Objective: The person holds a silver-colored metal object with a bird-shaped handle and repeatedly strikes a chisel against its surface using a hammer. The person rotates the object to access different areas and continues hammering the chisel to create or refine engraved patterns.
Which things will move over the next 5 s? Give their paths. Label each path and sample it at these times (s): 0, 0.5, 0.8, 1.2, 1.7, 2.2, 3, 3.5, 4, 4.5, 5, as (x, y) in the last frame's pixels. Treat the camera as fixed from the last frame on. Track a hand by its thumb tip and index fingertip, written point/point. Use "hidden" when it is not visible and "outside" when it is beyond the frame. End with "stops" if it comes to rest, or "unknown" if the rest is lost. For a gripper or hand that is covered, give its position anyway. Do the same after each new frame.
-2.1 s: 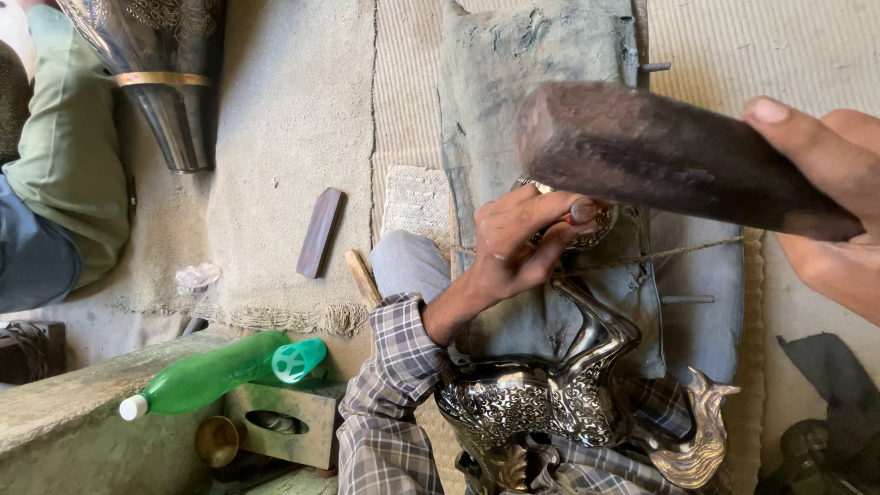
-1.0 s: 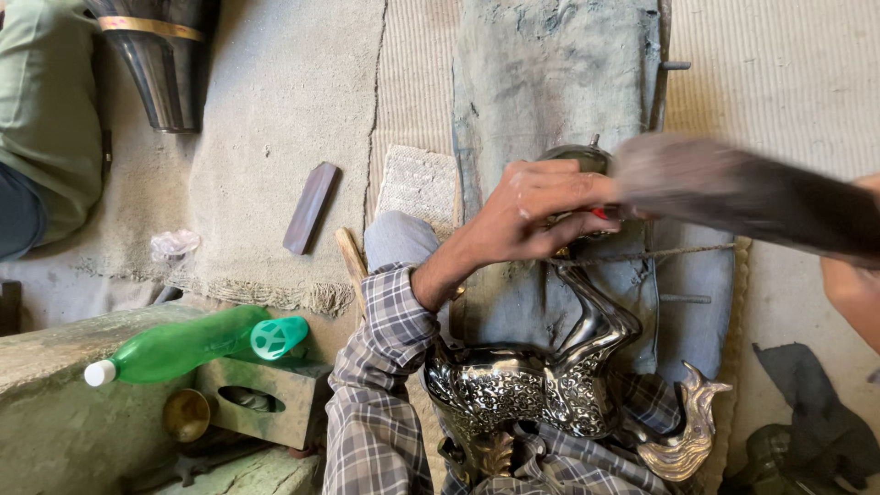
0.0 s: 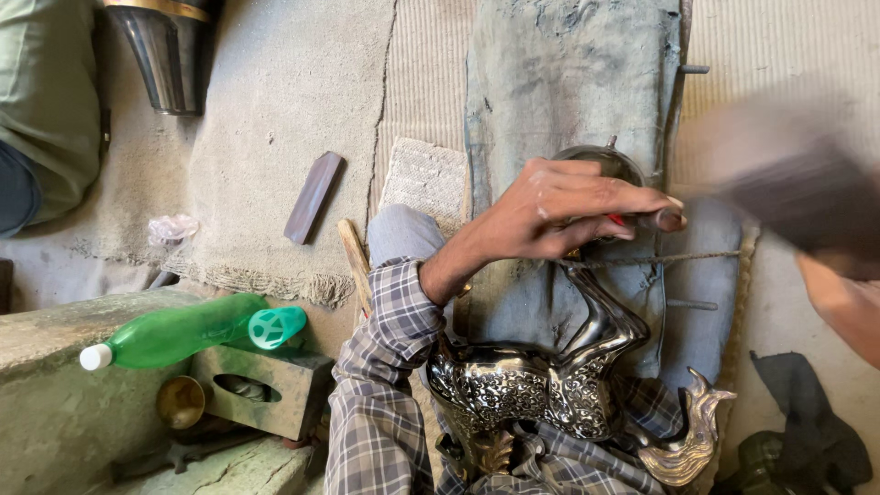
dark wooden mallet stick: (804, 186) (737, 208) (835, 131) (845, 127) (840, 157) (835, 185) (843, 369) (850, 233) outside (872, 236) outside
small chisel with red band: (646, 220) (651, 218) (654, 217) (656, 216) (654, 196) (642, 168) (681, 219) (674, 222) stops
left hand: (602, 220)/(634, 220) (608, 219)/(644, 215) (616, 223)/(651, 207) (623, 233)/(650, 209) (628, 219)/(655, 174) (628, 200)/(649, 152) (644, 239)/(703, 199) (641, 240)/(697, 199) (643, 244)/(702, 205) (643, 238)/(703, 205) (639, 235)/(702, 207)
right hand: (812, 234)/(831, 214) (816, 234)/(843, 209) (817, 233)/(849, 202) (818, 236)/(857, 200) (819, 247)/(866, 204) (812, 274)/(879, 230) (860, 356)/(854, 354) (843, 308)/(863, 315) (866, 301)/(877, 295) (866, 297)/(879, 298) (869, 292)/(879, 299)

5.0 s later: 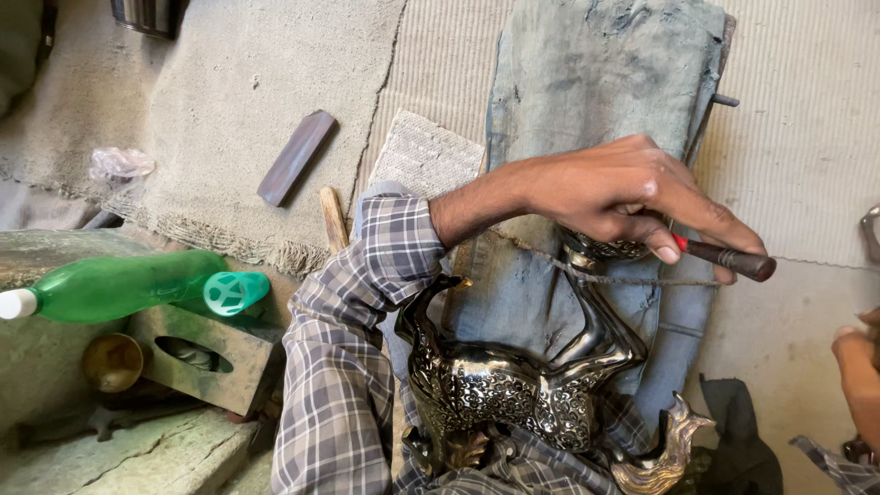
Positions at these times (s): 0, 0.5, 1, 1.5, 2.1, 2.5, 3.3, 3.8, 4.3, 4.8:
dark wooden mallet stick: (875, 351) (840, 366) (866, 339) (831, 276) (837, 266) (840, 260) (874, 249) (818, 274) (860, 280) hidden
small chisel with red band: (720, 256) (732, 231) (711, 203) (675, 241) (676, 257) (674, 259) (680, 260) (667, 250) (664, 244) (660, 256)
left hand: (679, 263)/(759, 247) (686, 245)/(757, 211) (681, 234)/(735, 193) (642, 263)/(686, 227) (644, 271)/(695, 249) (646, 273)/(695, 250) (646, 270)/(697, 245) (652, 263)/(703, 242) (636, 261)/(674, 234) (631, 263)/(671, 242)
right hand: (830, 339)/(836, 347) (826, 332)/(828, 343) (825, 328)/(838, 330) (830, 353)/(845, 354) (833, 355)/(849, 350) (835, 351)/(853, 341) (841, 345)/(860, 325) (838, 340)/(858, 314) (844, 354)/(866, 321) (848, 356)/(870, 319)

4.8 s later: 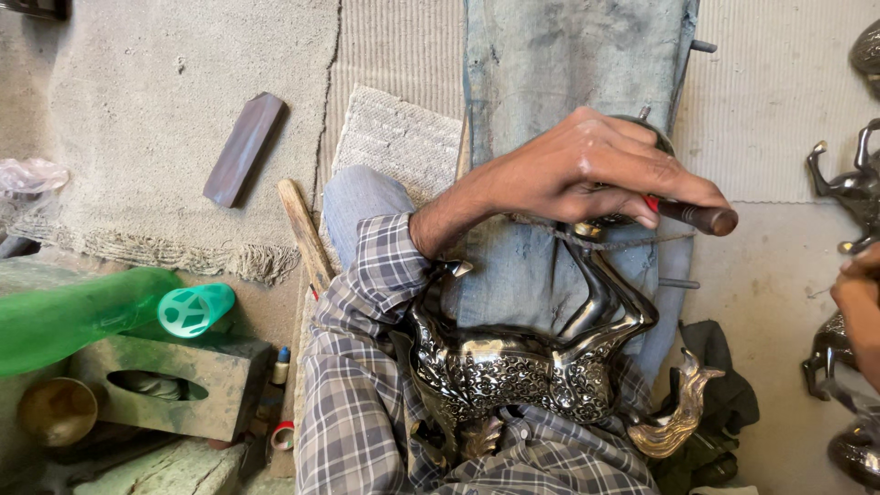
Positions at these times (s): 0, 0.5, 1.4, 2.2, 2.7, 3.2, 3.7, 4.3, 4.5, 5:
dark wooden mallet stick: hidden hidden (810, 225) (800, 216) (784, 211) (739, 226) (819, 219) (816, 220) (816, 211) (786, 175)
small chisel with red band: (687, 213) (677, 214) (662, 216) (674, 194) (650, 208) (646, 210) (642, 211) (645, 208) (644, 206) (633, 146)
left hand: (652, 225)/(701, 197) (626, 207)/(667, 208) (617, 203)/(660, 202) (637, 212)/(684, 185) (626, 212)/(666, 192) (615, 208)/(647, 197) (613, 207)/(647, 197) (612, 209)/(649, 193) (613, 211)/(652, 192) (626, 180)/(653, 149)

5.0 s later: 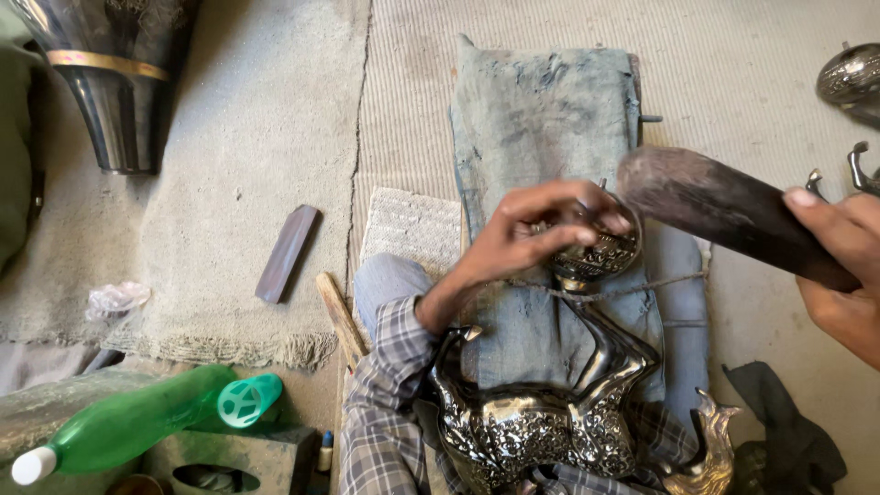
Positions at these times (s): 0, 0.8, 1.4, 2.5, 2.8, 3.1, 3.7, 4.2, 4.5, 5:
dark wooden mallet stick: (740, 214) (633, 212) (643, 197) (663, 213) (678, 194) (679, 192) (672, 207) (682, 159) (645, 198) (666, 148)
small chisel with red band: (584, 213) hidden hidden hidden (588, 226) (591, 222) (581, 219) (571, 217) (566, 215) (560, 213)
left hand: (586, 240)/(600, 214) (576, 267)/(572, 230) (590, 255)/(569, 215) (591, 240)/(585, 222) (591, 242)/(586, 225) (596, 240)/(592, 222) (588, 235)/(584, 218) (581, 238)/(581, 206) (582, 252)/(579, 214) (575, 234)/(569, 202)
right hand: (811, 247)/(806, 200) (737, 220)/(665, 171) (751, 204)/(691, 162) (760, 200)/(733, 197) (774, 197)/(733, 190) (781, 195)/(736, 171) (771, 207)/(723, 200) (777, 188)/(732, 176) (727, 196)/(681, 187) (755, 184)/(684, 150)

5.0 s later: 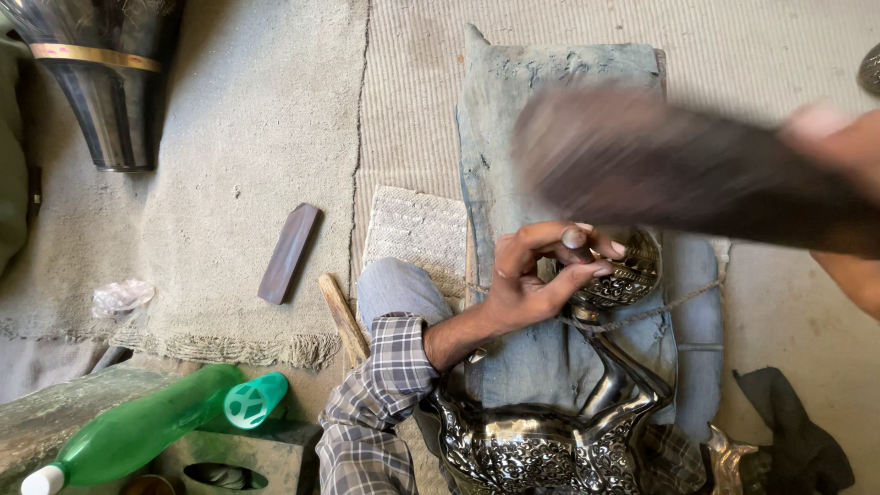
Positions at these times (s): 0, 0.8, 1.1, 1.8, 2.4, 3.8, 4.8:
dark wooden mallet stick: (694, 172) (691, 184) (672, 221) (691, 177) (772, 328) (741, 287) (715, 255)
small chisel with red band: (573, 245) (579, 246) (580, 245) (582, 244) hidden (732, 208) (729, 214)
left hand: (590, 267)/(584, 235) (596, 270)/(592, 238) (596, 269)/(596, 239) (593, 269)/(594, 240) outside (701, 228)/(761, 178) (696, 231)/(752, 187)
right hand: (793, 217)/(715, 178) (784, 213)/(725, 161) (786, 220)/(737, 160) (786, 198)/(727, 155) (722, 390)/(727, 368) (703, 335)/(713, 319) (714, 305)/(746, 254)

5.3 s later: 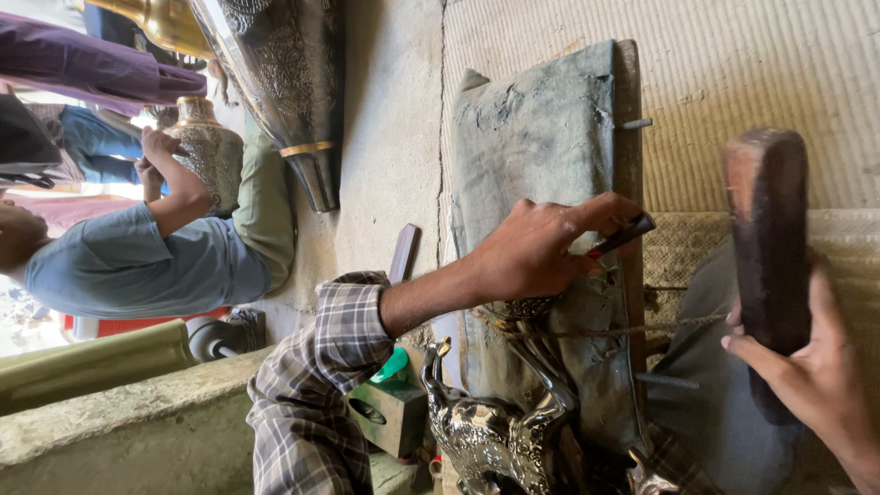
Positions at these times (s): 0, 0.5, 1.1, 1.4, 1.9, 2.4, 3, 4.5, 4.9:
dark wooden mallet stick: (770, 268) (725, 264) (722, 263) (783, 267) (725, 260) (821, 329) (783, 269) (761, 257) (786, 250)
small chisel with red band: (620, 238) (622, 240) (624, 242) (625, 243) (622, 235) (592, 226) (606, 246) (612, 254) (614, 256)
left hand: (592, 244)/(635, 208) (595, 254)/(637, 215) (597, 260)/(635, 221) (597, 260)/(636, 219) (598, 251)/(632, 205) (579, 257)/(603, 197) (581, 264)/(619, 217) (584, 271)/(626, 239) (586, 271)/(628, 237)
right hand: (731, 338)/(757, 270) (731, 340)/(766, 269) (729, 337)/(766, 256) (726, 334)/(761, 254) (732, 331)/(754, 264) (741, 342)/(780, 334) (745, 343)/(788, 314) (727, 331)/(764, 272) (731, 330)/(762, 286)

